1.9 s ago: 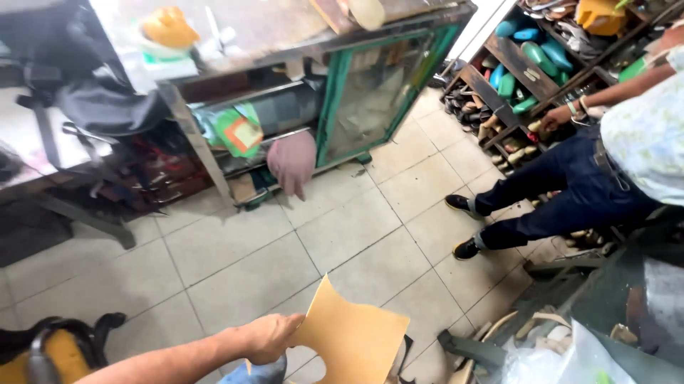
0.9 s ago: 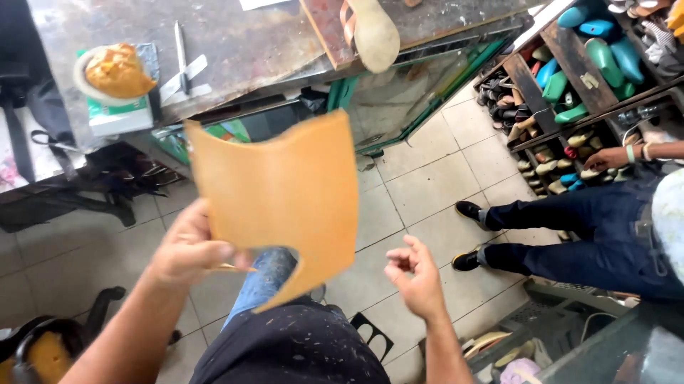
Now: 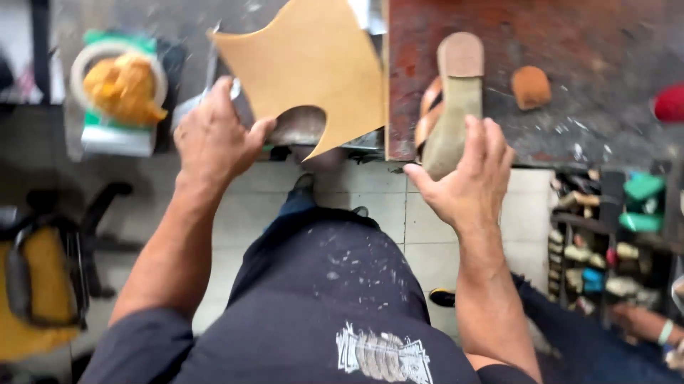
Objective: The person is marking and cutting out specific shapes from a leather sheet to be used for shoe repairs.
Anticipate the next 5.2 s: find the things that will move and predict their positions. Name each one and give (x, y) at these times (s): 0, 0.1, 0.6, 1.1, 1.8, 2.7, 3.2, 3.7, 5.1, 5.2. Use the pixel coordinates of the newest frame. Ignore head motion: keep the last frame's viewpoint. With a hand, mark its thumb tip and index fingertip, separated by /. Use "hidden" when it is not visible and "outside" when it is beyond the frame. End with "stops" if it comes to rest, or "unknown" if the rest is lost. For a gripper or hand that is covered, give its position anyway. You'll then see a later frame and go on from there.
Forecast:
sandal with brown straps: (455, 107) (461, 105) (476, 154) (469, 215) (459, 220) (463, 206) (443, 194) (444, 195) (462, 99) (452, 98)
worn pinkish heel piece: (462, 55) (463, 55) (477, 88) (488, 144) (519, 146) (547, 123) (567, 113) hidden hidden hidden
left hand: (272, 125)/(229, 81) (276, 131)/(227, 83) (493, 160)/(459, 123) (486, 200)/(484, 161) (490, 193)/(493, 162) (492, 194)/(499, 146) (458, 182)/(464, 139) (474, 187)/(466, 138) (469, 68)/(443, 60) (451, 49)/(433, 43)
right hand: (409, 167)/(473, 117) (425, 166)/(480, 123) (458, 244)/(493, 182) (486, 186)/(542, 154) (552, 152)/(584, 165) (558, 135)/(552, 127) (605, 87)/(635, 84) (547, 116)/(573, 92) (522, 105)/(553, 91) (523, 108)/(554, 99)

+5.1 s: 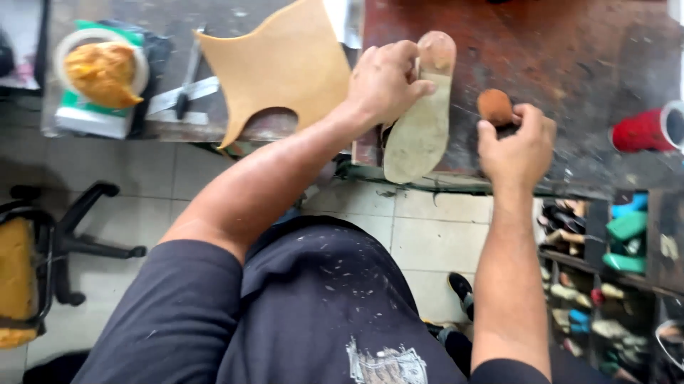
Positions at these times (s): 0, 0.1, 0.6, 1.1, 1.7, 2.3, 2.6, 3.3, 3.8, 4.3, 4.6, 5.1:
tan leather sheet: (280, 69) (280, 69) (300, 75) (295, 69) (352, 68) (371, 103) (365, 84) (368, 90) stops
sandal with brown straps: (424, 109) (415, 107) (415, 107) (422, 89) (467, 47) (468, 54) stops
orange-brown heel piece with yellowish back: (495, 107) (498, 111) (457, 149) (407, 124) (540, 69) (430, 126) (417, 127) stops
left hand: (434, 83)/(411, 73) (417, 63)/(401, 56) (304, 91)/(281, 35) (289, 74)/(255, 13) (307, 58)/(284, 15) (332, 119)/(322, 70) (312, 74)/(326, 24) (310, 105)/(308, 66) (393, 182)/(399, 150) (413, 222)/(412, 200) (475, 281)/(495, 259) (424, 252)/(424, 250)
right hand: (486, 126)/(514, 115) (487, 128)/(515, 122) (455, 177)/(488, 160) (399, 144)/(427, 131) (527, 86)/(568, 81) (427, 143)/(460, 126) (424, 146)/(447, 125) (573, 223)/(582, 223) (612, 194)/(646, 202) (611, 244)/(629, 242) (533, 290)/(544, 288) (427, 269)/(431, 238)

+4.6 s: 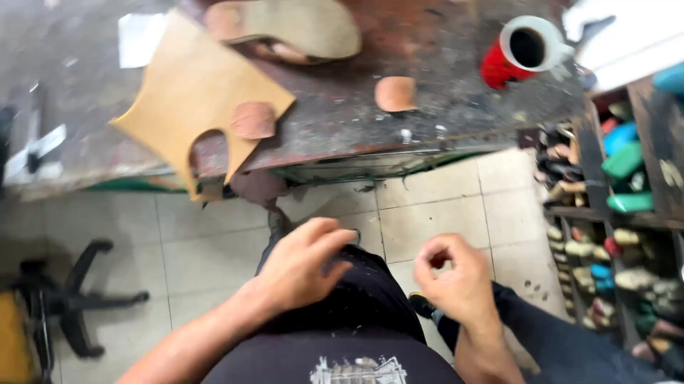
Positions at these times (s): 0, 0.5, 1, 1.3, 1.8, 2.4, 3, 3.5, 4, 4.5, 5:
tan leather sheet: (203, 94) (203, 94) (203, 94) (203, 94) (200, 95) (261, 79) (244, 77) (233, 77) stops
orange-brown heel piece with yellowish back: (253, 121) (253, 121) (253, 121) (253, 121) (253, 121) (253, 121) (253, 121) (252, 120) (239, 114) (245, 128) (248, 128)
thin yellowish marking stick: hidden hidden (266, 209) (291, 160) (282, 124) (333, 126) (308, 170) (304, 170) (272, 158) (266, 153) (270, 150)
left hand: (347, 263)/(352, 236) (280, 245)/(276, 243) (192, 175)/(172, 142) (147, 129)/(125, 73) (111, 120)/(109, 95) (176, 79)/(179, 56) (190, 53)/(161, 31) (238, 131)/(233, 96) (217, 138)/(205, 79) (223, 151)/(222, 85) (251, 155)/(212, 100)
right hand: (419, 259)/(423, 255) (299, 261)/(295, 228) (246, 194)/(237, 188) (278, 134)/(275, 127) (278, 114)/(272, 92) (329, 117)/(328, 92) (294, 146)/(296, 133) (287, 145)/(293, 134) (258, 141)/(261, 128) (245, 144)/(253, 120) (249, 139)/(256, 118)

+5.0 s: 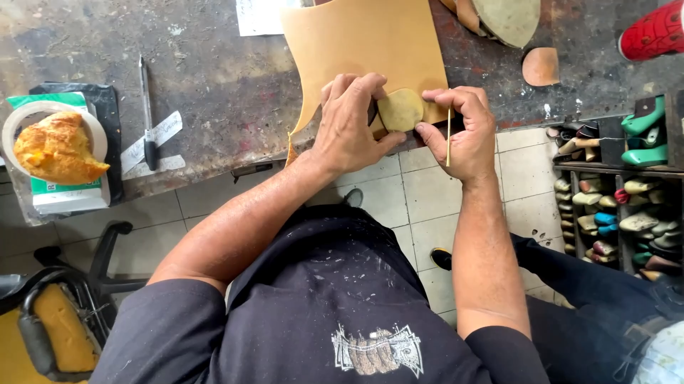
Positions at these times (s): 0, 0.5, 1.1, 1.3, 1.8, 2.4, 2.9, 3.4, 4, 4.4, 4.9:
thin yellowish marking stick: (449, 137) (450, 144) (477, 141) (453, 147) (490, 140) (507, 135) (451, 145) (450, 146) (434, 128) (440, 127) (441, 151)
left hand: (400, 138)/(382, 82) (370, 121)/(388, 78) (391, 134)/(381, 82) (391, 135)/(382, 81) (390, 137)/(380, 87) (392, 137)/(383, 90) (392, 137)/(383, 89) (395, 140)/(381, 91) (368, 152)/(362, 108) (389, 138)/(379, 81) (403, 141)/(389, 96)
right hand: (418, 124)/(437, 103) (415, 128)/(437, 112) (447, 121)/(465, 109) (423, 131)/(441, 115) (457, 123)/(477, 106) (473, 115)/(495, 100) (421, 132)/(437, 115) (409, 137)/(437, 116) (411, 137)/(410, 109) (407, 137)/(410, 105) (416, 129)/(427, 120)

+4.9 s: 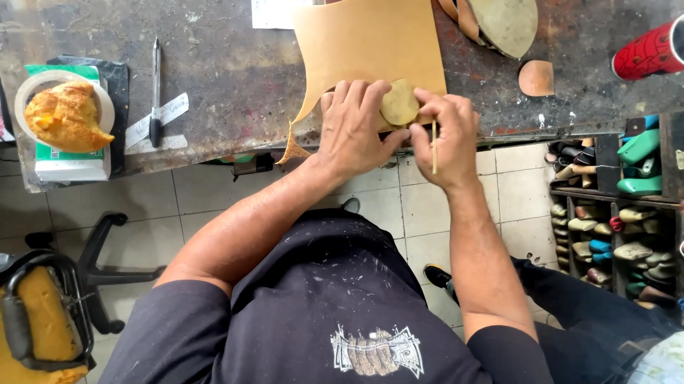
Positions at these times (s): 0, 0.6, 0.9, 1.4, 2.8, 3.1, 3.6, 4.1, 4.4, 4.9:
thin yellowish marking stick: (434, 146) (434, 151) (435, 143) (466, 124) (450, 127) (449, 123) (467, 106) (515, 122) (510, 128) (449, 131)
left hand: (399, 136)/(387, 89) (365, 114)/(377, 78) (321, 117)/(322, 86) (387, 138)/(386, 87) (382, 130)/(377, 91) (382, 132)/(375, 90) (380, 130)/(387, 96) (381, 134)/(387, 95) (386, 131)/(397, 114) (388, 132)/(397, 115)
right hand: (411, 124)/(422, 115) (409, 126)/(428, 121) (407, 131)/(427, 113) (429, 124)/(450, 94) (417, 125)/(429, 100) (406, 121)/(429, 98) (431, 116)/(450, 85) (479, 106)/(505, 94) (473, 109)/(497, 96) (415, 129)/(430, 103)

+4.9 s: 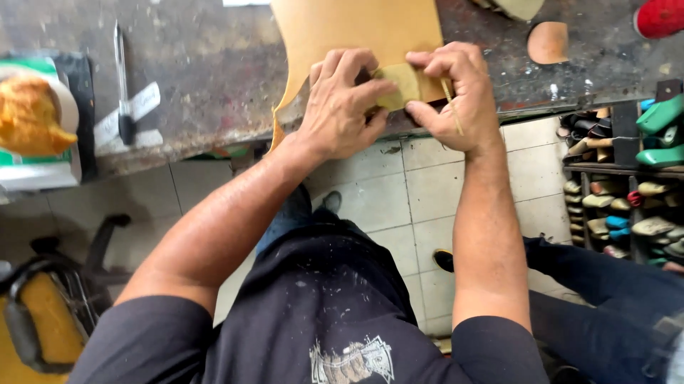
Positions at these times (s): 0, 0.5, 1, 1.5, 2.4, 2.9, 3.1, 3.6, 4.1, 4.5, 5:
orange-brown heel piece with yellowish back: (398, 86) (384, 86) (383, 91) (377, 89) (377, 91) (381, 93) (381, 92) (381, 86) (380, 82) (382, 82) (390, 84)
thin yellowish marking stick: (452, 107) (443, 106) (441, 111) (441, 109) (437, 113) (443, 115) (444, 113) (443, 108) (437, 103) (439, 102) (450, 104)
left hand: (383, 112)/(392, 92) (341, 108)/(326, 61) (331, 99)/(318, 60) (347, 124)/(344, 89) (351, 126)/(351, 100) (350, 128)/(353, 103) (351, 127)/(354, 101) (360, 127)/(359, 104) (359, 121)/(370, 100) (359, 124)/(373, 101) (364, 124)/(380, 104)
right hand: (413, 106)/(428, 75) (401, 103)/(420, 77) (396, 107)/(417, 83) (395, 103)/(416, 81) (392, 106)/(412, 85) (397, 111)/(415, 88) (395, 109)/(416, 85) (393, 106)/(420, 80) (391, 104)/(419, 79) (393, 103)/(421, 78) (400, 106)/(429, 81)

